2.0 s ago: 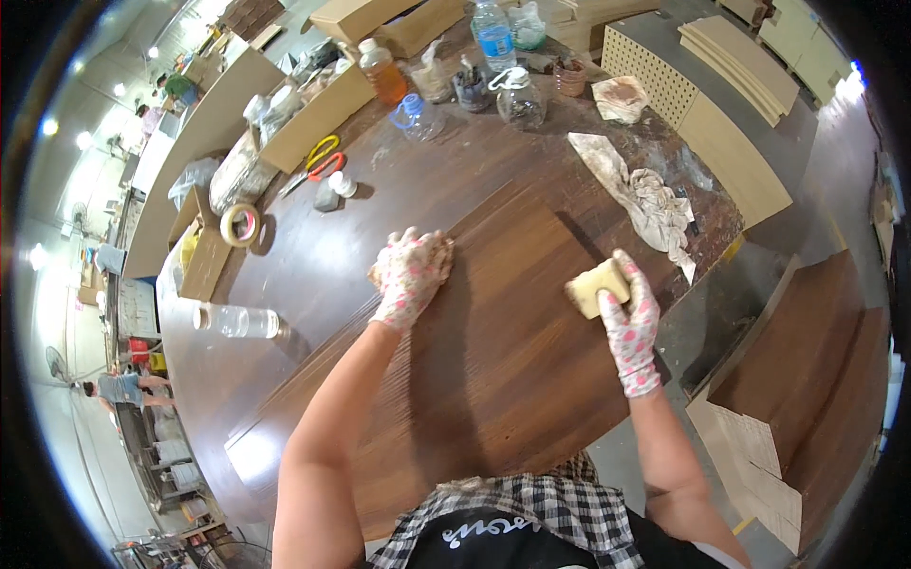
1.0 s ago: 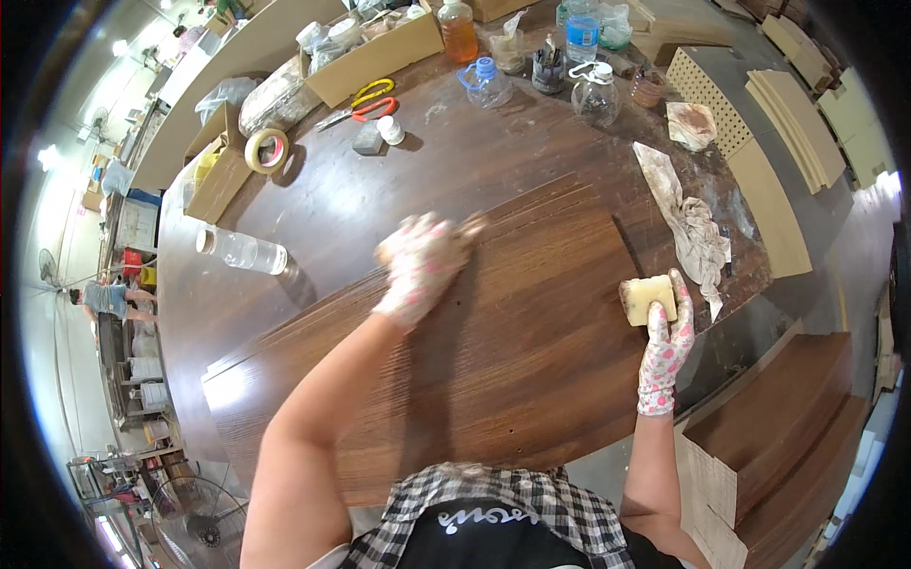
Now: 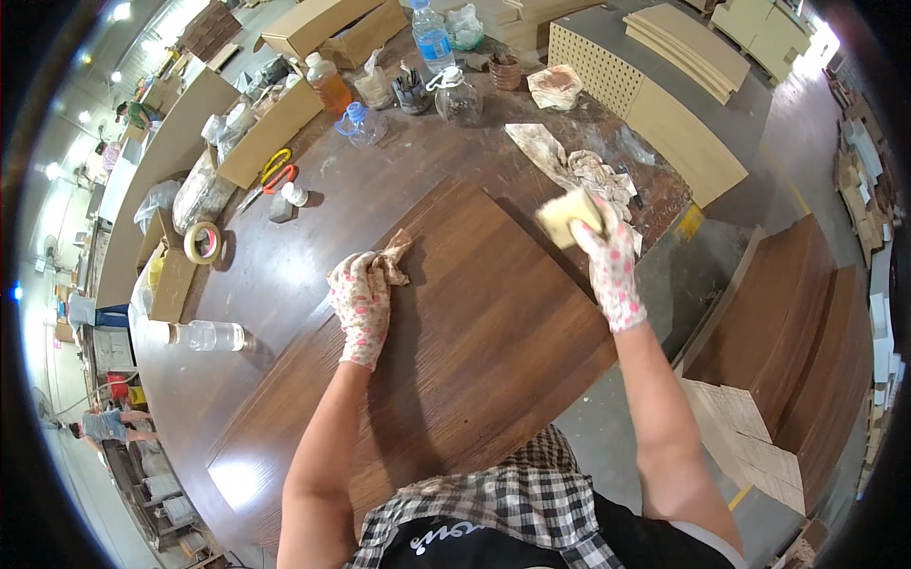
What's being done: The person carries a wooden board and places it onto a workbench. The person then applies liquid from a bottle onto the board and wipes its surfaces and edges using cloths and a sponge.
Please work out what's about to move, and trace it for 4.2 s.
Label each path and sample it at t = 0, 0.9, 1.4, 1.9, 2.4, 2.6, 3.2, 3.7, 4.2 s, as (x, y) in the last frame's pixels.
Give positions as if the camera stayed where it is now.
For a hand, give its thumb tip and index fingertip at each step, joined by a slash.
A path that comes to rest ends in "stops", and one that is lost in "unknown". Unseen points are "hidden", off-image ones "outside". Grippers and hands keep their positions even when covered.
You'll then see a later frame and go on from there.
yellow sponge: (568, 218) (659, 332) (684, 366) (672, 376) (641, 358) (637, 380) (608, 433) (671, 438) (663, 426)
brown-stained rag: (384, 262) (391, 256) (605, 303) (622, 460) (510, 449) (440, 380) (445, 483) (539, 412) (524, 412)
left hand: (379, 268)/(374, 256) (382, 259)/(381, 248) (626, 339)/(628, 335) (587, 435)/(605, 426) (482, 457)/(486, 450) (436, 391)/(429, 368) (438, 487)/(445, 472) (540, 407)/(545, 397) (533, 409)/(540, 395)
right hand: (572, 220)/(580, 193) (660, 348)/(653, 311) (694, 371)/(695, 344) (667, 384)/(696, 358) (631, 371)/(667, 347) (627, 389)/(665, 363) (599, 442)/(639, 417) (666, 445)/(694, 425) (661, 435)/(689, 411)

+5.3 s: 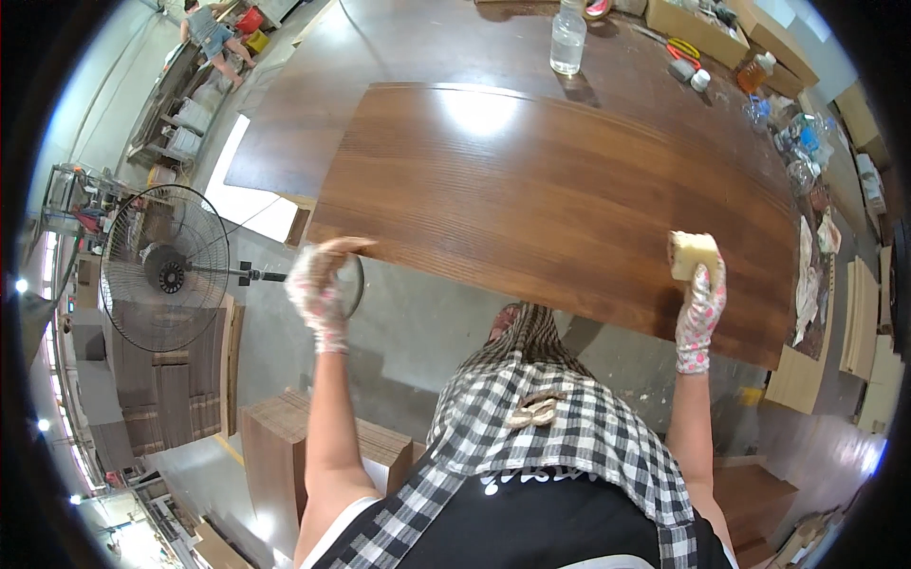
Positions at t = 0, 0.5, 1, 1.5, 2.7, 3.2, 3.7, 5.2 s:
yellow sponge: (692, 255) (603, 108) (583, 151) (875, 340) (764, 368) (751, 296) (675, 150) (414, 63)
brown-stained rag: (330, 257) (502, 291) (522, 335) (486, 263) (558, 79) (647, 165) (616, 194) hidden
dark wood-grain board: (548, 206) (548, 206) (560, 247) (619, 236) (606, 223) (578, 253) stops
left hand: (329, 252)/(352, 243) (529, 314)/(541, 282) (559, 368)/(585, 350) (498, 294)/(541, 247) (604, 96)/(586, 94) (667, 171)/(662, 176) (647, 227)/(645, 225) (621, 214)/(630, 178)
right hand: (700, 265)/(704, 244) (609, 108)/(619, 93) (587, 156)/(605, 131) (863, 370)/(879, 341) (769, 382)/(774, 369) (753, 302)/(761, 296) (678, 157)/(686, 133) (412, 69)/(418, 45)

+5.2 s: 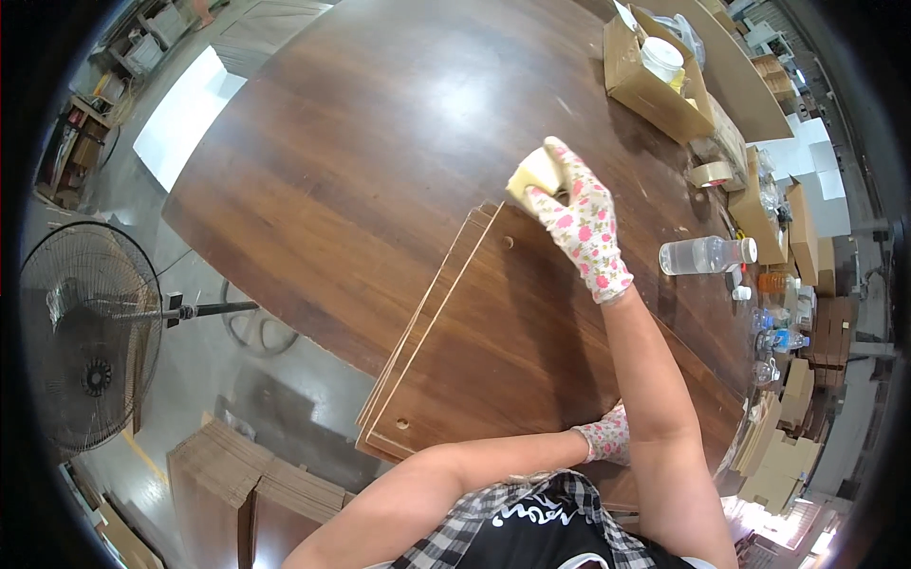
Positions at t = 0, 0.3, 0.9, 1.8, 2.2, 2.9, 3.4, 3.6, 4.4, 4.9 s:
yellow sponge: (537, 178) (552, 179) (561, 216) (669, 321) (576, 232) (668, 319) (684, 338) (727, 382) (730, 387) (738, 399)
brown-stained rag: hidden hidden hidden (616, 412) (616, 411) (616, 408) (643, 408) (657, 409) stops
left hand: (655, 456)/(671, 421) (645, 461)/(651, 444) (633, 464)/(635, 447) (622, 461)/(624, 447) (597, 452)/(610, 429) (619, 449)/(632, 441) (649, 443)/(653, 433) (664, 437)/(667, 429) (650, 422)/(667, 409) (658, 422)/(668, 410)
right hand: (533, 188)/(553, 148) (542, 189)/(567, 149) (553, 227)/(586, 184) (665, 326)/(689, 303) (572, 251)/(597, 211) (663, 328)/(686, 302) (682, 347)/(704, 326) (725, 383)/(740, 372) (728, 388)/(739, 376) (736, 399)/(750, 394)

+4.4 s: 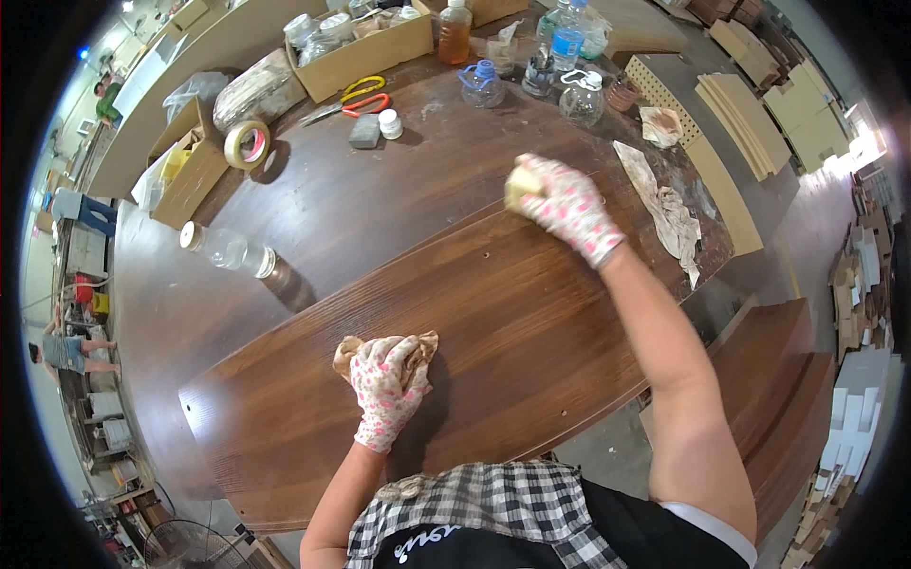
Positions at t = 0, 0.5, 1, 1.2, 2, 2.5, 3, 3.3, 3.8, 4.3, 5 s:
yellow sponge: (524, 189) (588, 168) (503, 199) (622, 160) (632, 197) (636, 199) (634, 194) (647, 196) (571, 226) (599, 212) (590, 207)
brown-stained rag: (386, 354) (389, 355) (390, 355) (402, 349) (489, 216) (543, 192) (546, 186) (477, 222) (341, 294) (206, 379) (213, 393)
left hand: (422, 367)/(414, 343) (420, 364)/(414, 344) (414, 360)/(413, 342) (423, 355)/(424, 340) (509, 206)/(498, 198) (572, 185)/(557, 189) (576, 181)/(564, 177) (513, 214)/(499, 215) (364, 295)/(350, 279) (213, 364)/(209, 370) (191, 404)/(184, 390)
right hand: (515, 197)/(523, 163) (581, 173)/(599, 140) (495, 207)/(507, 178) (636, 155)/(639, 160) (637, 198)/(649, 189) (643, 200)/(651, 193) (640, 195)/(648, 188) (652, 195)/(661, 187) (574, 231)/(590, 208) (602, 214)/(617, 195) (592, 212)/(609, 194)

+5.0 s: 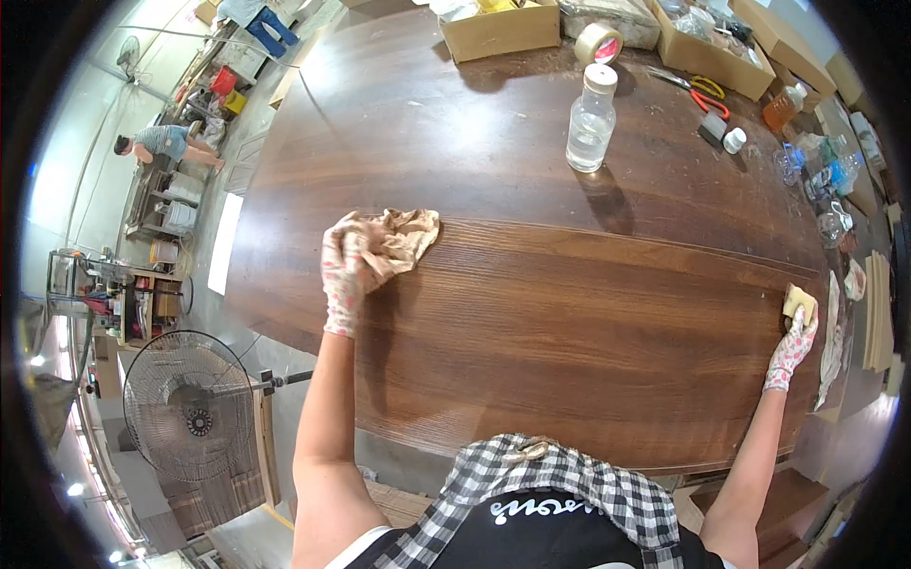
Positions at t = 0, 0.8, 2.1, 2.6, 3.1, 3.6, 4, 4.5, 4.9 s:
yellow sponge: (800, 304) (802, 309) (796, 308) (796, 306) (786, 294) (806, 369) (801, 377) stops
brown-stained rag: (397, 239) (363, 214) (382, 220) (513, 223) hidden hidden hidden (804, 278) (811, 286)
dark wood-grain board: (562, 344) (557, 344) (571, 348) (647, 325) stops
left hand: (358, 235)/(355, 214) (353, 213)/(352, 211) (393, 216)/(386, 215) (536, 226)/(527, 220) (677, 239)/(666, 234) (723, 243)/(715, 232) (801, 263)/(794, 252) (792, 282)/(807, 275) (796, 287)/(811, 287)
right hand: (803, 310)/(812, 304) (806, 311)/(812, 307) (798, 309)/(810, 305) (800, 306)/(812, 301) (791, 296)/(799, 290) (807, 375)/(819, 363) (798, 383)/(814, 374) stops

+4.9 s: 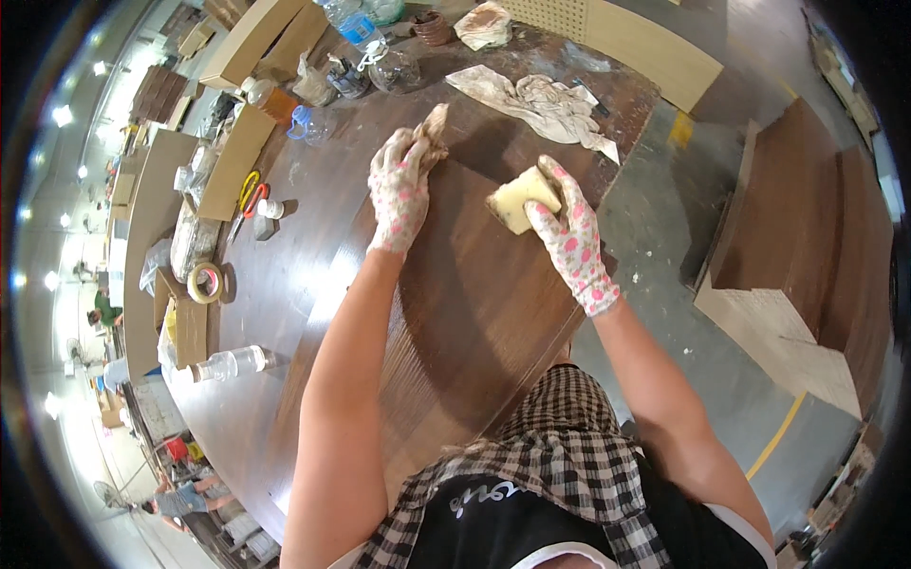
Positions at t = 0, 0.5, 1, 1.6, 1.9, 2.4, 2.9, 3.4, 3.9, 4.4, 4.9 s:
yellow sponge: (524, 199) (657, 297) (639, 282) (645, 249) (633, 291) (626, 287) (623, 286) (589, 347) (554, 399) (520, 440) (503, 449)
brown-stained rag: (427, 139) (362, 281) (357, 285) (357, 283) (355, 284) (354, 285) (355, 284) (356, 284) (357, 284) (341, 357) (301, 398)
left hand: (420, 167)/(426, 142) (366, 305)/(363, 286) (357, 308)/(356, 293) (352, 310)/(353, 291) (350, 311)/(350, 293) (349, 311)/(350, 293) (350, 310)/(351, 291) (352, 312)/(350, 292) (354, 310)/(352, 290) (337, 373)/(334, 363) (300, 413)/(295, 403)
right hand: (527, 206)/(546, 162) (658, 310)/(690, 279) (632, 295)/(676, 264) (638, 267)/(672, 235) (625, 308)/(659, 271) (622, 306)/(650, 267) (618, 304)/(644, 266) (586, 362)/(612, 323) (554, 412)/(567, 378) (521, 453)/(531, 425) (505, 460)/(514, 439)

